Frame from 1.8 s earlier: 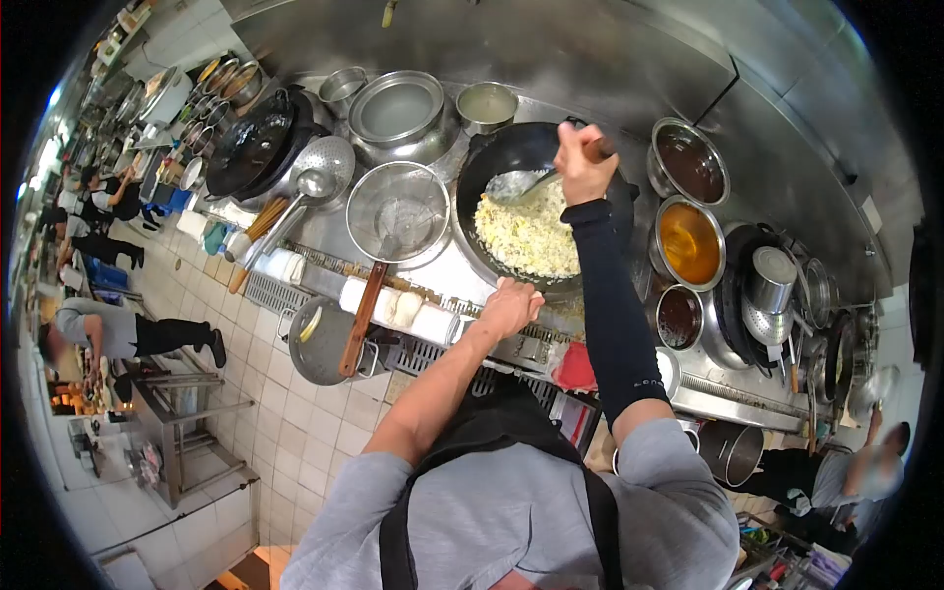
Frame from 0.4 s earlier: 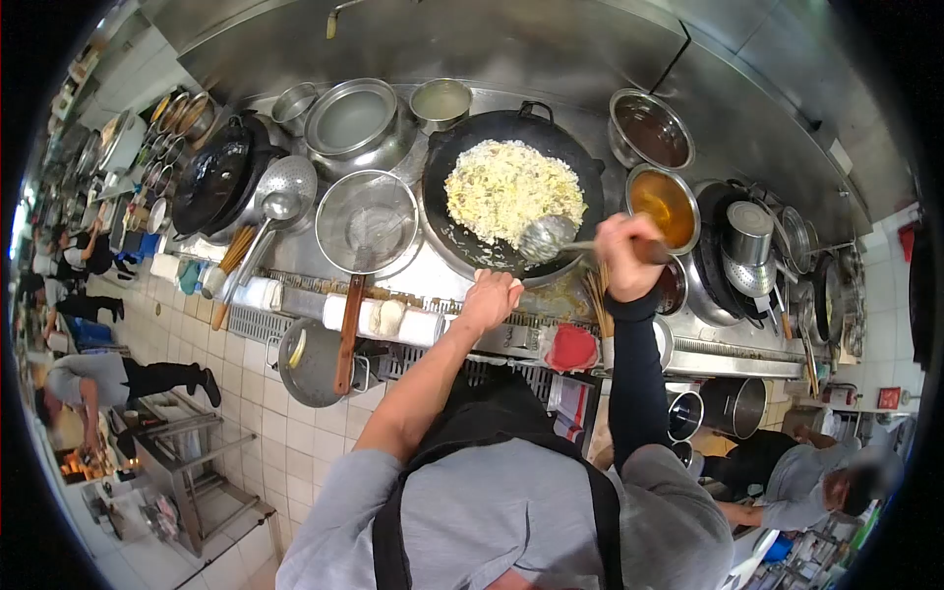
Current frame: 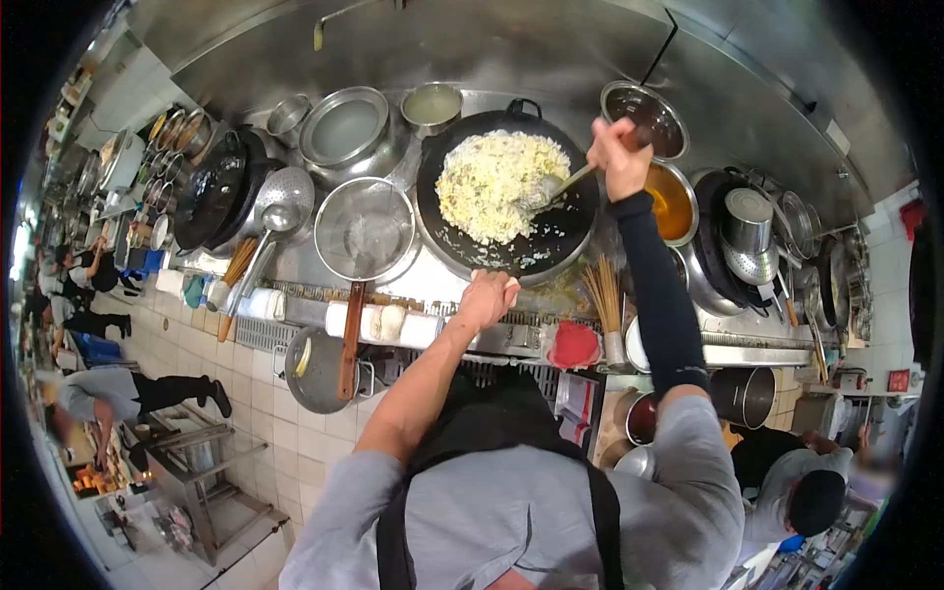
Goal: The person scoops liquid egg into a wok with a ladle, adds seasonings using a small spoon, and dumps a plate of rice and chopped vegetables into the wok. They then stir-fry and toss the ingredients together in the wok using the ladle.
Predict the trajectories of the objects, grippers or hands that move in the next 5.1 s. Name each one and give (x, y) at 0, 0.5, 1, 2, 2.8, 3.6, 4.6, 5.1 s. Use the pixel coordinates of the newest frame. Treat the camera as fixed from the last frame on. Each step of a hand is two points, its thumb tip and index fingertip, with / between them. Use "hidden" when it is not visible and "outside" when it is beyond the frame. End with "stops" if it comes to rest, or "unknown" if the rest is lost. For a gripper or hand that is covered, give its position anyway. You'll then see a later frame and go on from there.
black wok: (507, 195) (489, 220) (485, 251) (502, 200) (505, 196) (505, 196) (505, 196) (505, 233)
long-handled steel ladle: (568, 181) (505, 245) (504, 269) (529, 259) (554, 237) (523, 256) (610, 258) (540, 294)
small pale pink cloth: (510, 288) (507, 301) (499, 338) (496, 298) (486, 289) (486, 289) (495, 293) (511, 312)
egg fried rice: (499, 184) (472, 232) (461, 262) (496, 206) (494, 207) (503, 200) (531, 202) (519, 247)
left hand: (516, 290)/(504, 289) (514, 297)/(498, 302) (503, 337)/(488, 341) (502, 299)/(489, 301) (442, 365)/(437, 349) (438, 376)/(431, 366) (492, 305)/(486, 292) (521, 301)/(506, 303)
right hand: (594, 137)/(605, 156) (494, 173)/(509, 195) (556, 171)/(570, 200) (565, 314)/(551, 300) (622, 324)/(625, 287) (540, 337)/(542, 325) (656, 322)/(653, 298) (600, 384)/(592, 364)

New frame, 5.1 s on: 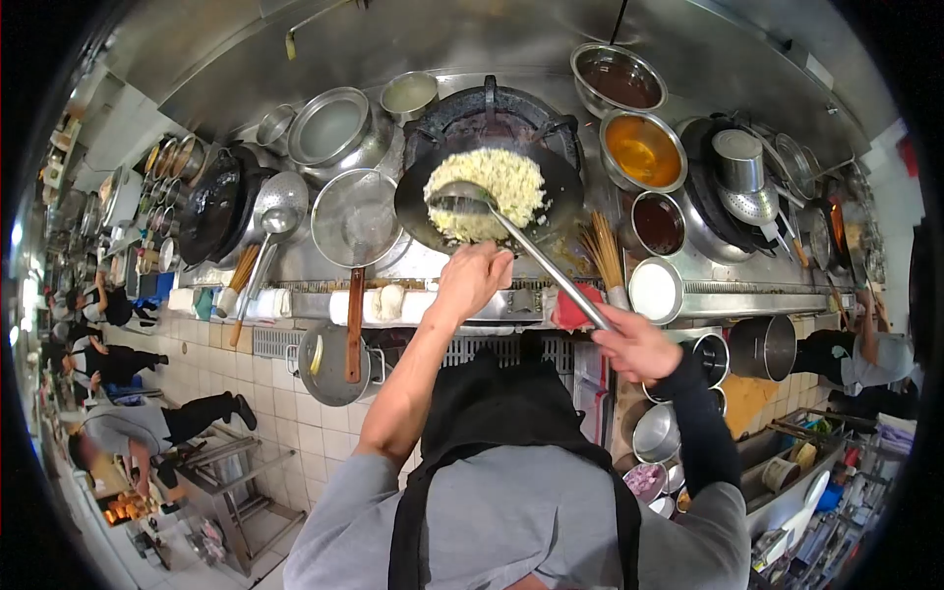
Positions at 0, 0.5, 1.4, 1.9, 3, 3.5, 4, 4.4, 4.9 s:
black wok: (490, 198) (484, 191) (492, 164) (493, 163) (491, 184) (487, 167) stops
long-handled steel ladle: (519, 239) (542, 206) (515, 191) (485, 212) (530, 220) (549, 174) (509, 220) (495, 192) (496, 214)
small pale pink cloth: (503, 271) (502, 298) (504, 255) (493, 254) (503, 299) (500, 258) stops
egg fried rice: (487, 192) (470, 179) (486, 157) (498, 161) (476, 182) (473, 182) (474, 167) (473, 162) (478, 170)
left hand: (506, 253)/(492, 259) (502, 288)/(489, 292) (510, 249)/(497, 252) (502, 252)/(492, 244) (503, 296)/(492, 297) (498, 250)/(489, 256) stops
right hand: (595, 324)/(585, 305) (582, 322)/(584, 295) (536, 264)/(533, 257) (539, 273)/(535, 251) (573, 298)/(576, 269) (620, 239)/(617, 213) (543, 303)/(542, 283) (531, 267)/(531, 229) (533, 279)/(537, 244)

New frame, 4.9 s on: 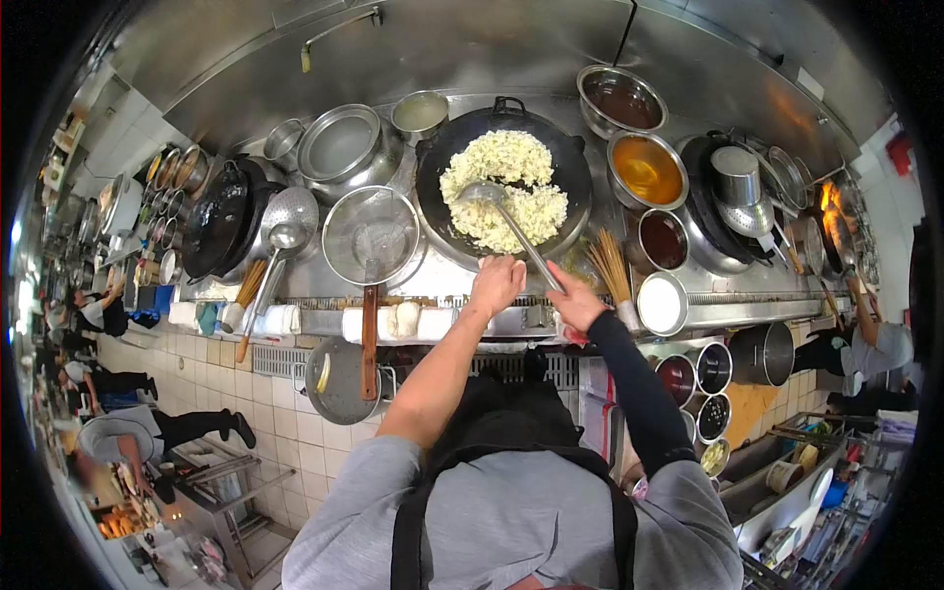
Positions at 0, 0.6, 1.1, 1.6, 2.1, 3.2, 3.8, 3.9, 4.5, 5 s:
black wok: (503, 186) (499, 232) (501, 186) (506, 182) (507, 191) (499, 182) (511, 180) (512, 177) (508, 191) (502, 225)
long-handled steel ladle: (516, 232) (540, 237) (543, 251) (589, 266) (530, 245) (528, 225) (517, 255) (559, 269) (535, 246) (541, 240)
small pale pink cloth: (516, 274) (518, 345) (512, 278) (507, 268) (511, 274) (516, 269) (512, 270) (515, 268) (515, 276) (514, 343)
left hand: (521, 266)/(511, 274) (525, 337)/(510, 335) (518, 271)/(507, 273) (512, 269)/(503, 261) (516, 271)/(506, 276) (516, 265)/(510, 270) (512, 270)/(503, 262) (513, 270)/(503, 262) (519, 269)/(509, 275) (518, 333)/(507, 336)
right hand: (553, 294)/(554, 260) (572, 328)/(578, 304) (566, 331)/(573, 308) (642, 318)/(635, 295) (573, 312)/(569, 287) (556, 284)/(561, 270) (579, 314)/(570, 295) (624, 321)/(617, 300) (587, 328)/(580, 297) (588, 320)/(594, 279)

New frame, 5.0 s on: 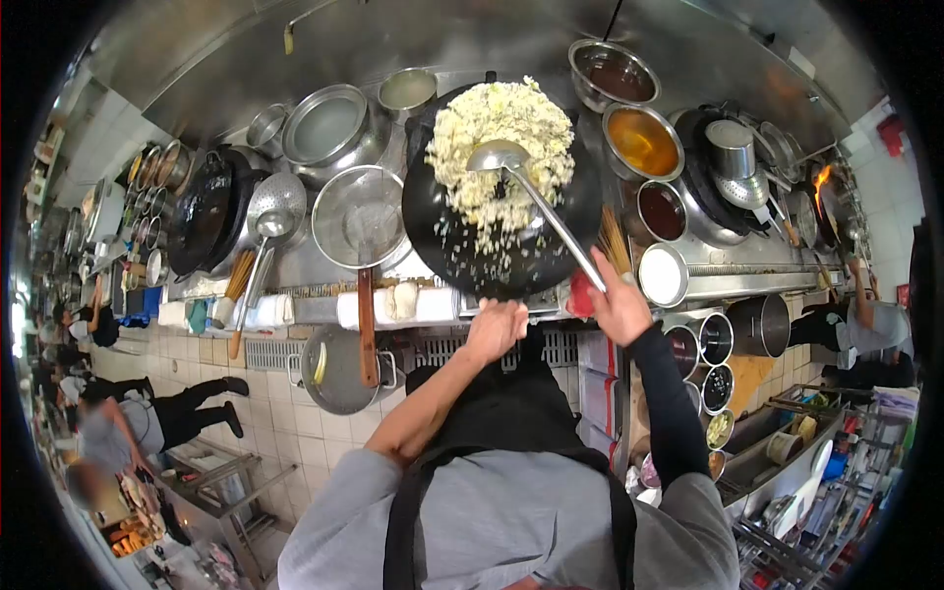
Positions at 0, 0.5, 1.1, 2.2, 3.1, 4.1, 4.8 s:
black wok: (501, 198) (493, 162) (496, 158) (511, 151) (514, 151) (498, 168) (502, 154)
long-handled steel ladle: (546, 211) (542, 128) (518, 183) (546, 175) (569, 193) (572, 241) (542, 185)
small pale pink cloth: (519, 319) (516, 248) (516, 247) (514, 238) (514, 238) (518, 265) (522, 248)
egg fried rice: (500, 152) (495, 167) (497, 163) (514, 146) (501, 156) (500, 186) (501, 161)
left hand: (523, 308)/(512, 312) (520, 239)/(511, 245) (520, 244)/(511, 245) (520, 238)/(512, 234) (519, 242)/(509, 236) (526, 260)/(513, 262) (527, 238)/(515, 245)
right hand: (597, 292)/(601, 249) (593, 247)/(569, 222) (535, 234)/(534, 235) (576, 245)/(571, 237) (612, 259)/(608, 233) (643, 317)/(637, 283) (580, 251)/(578, 225)

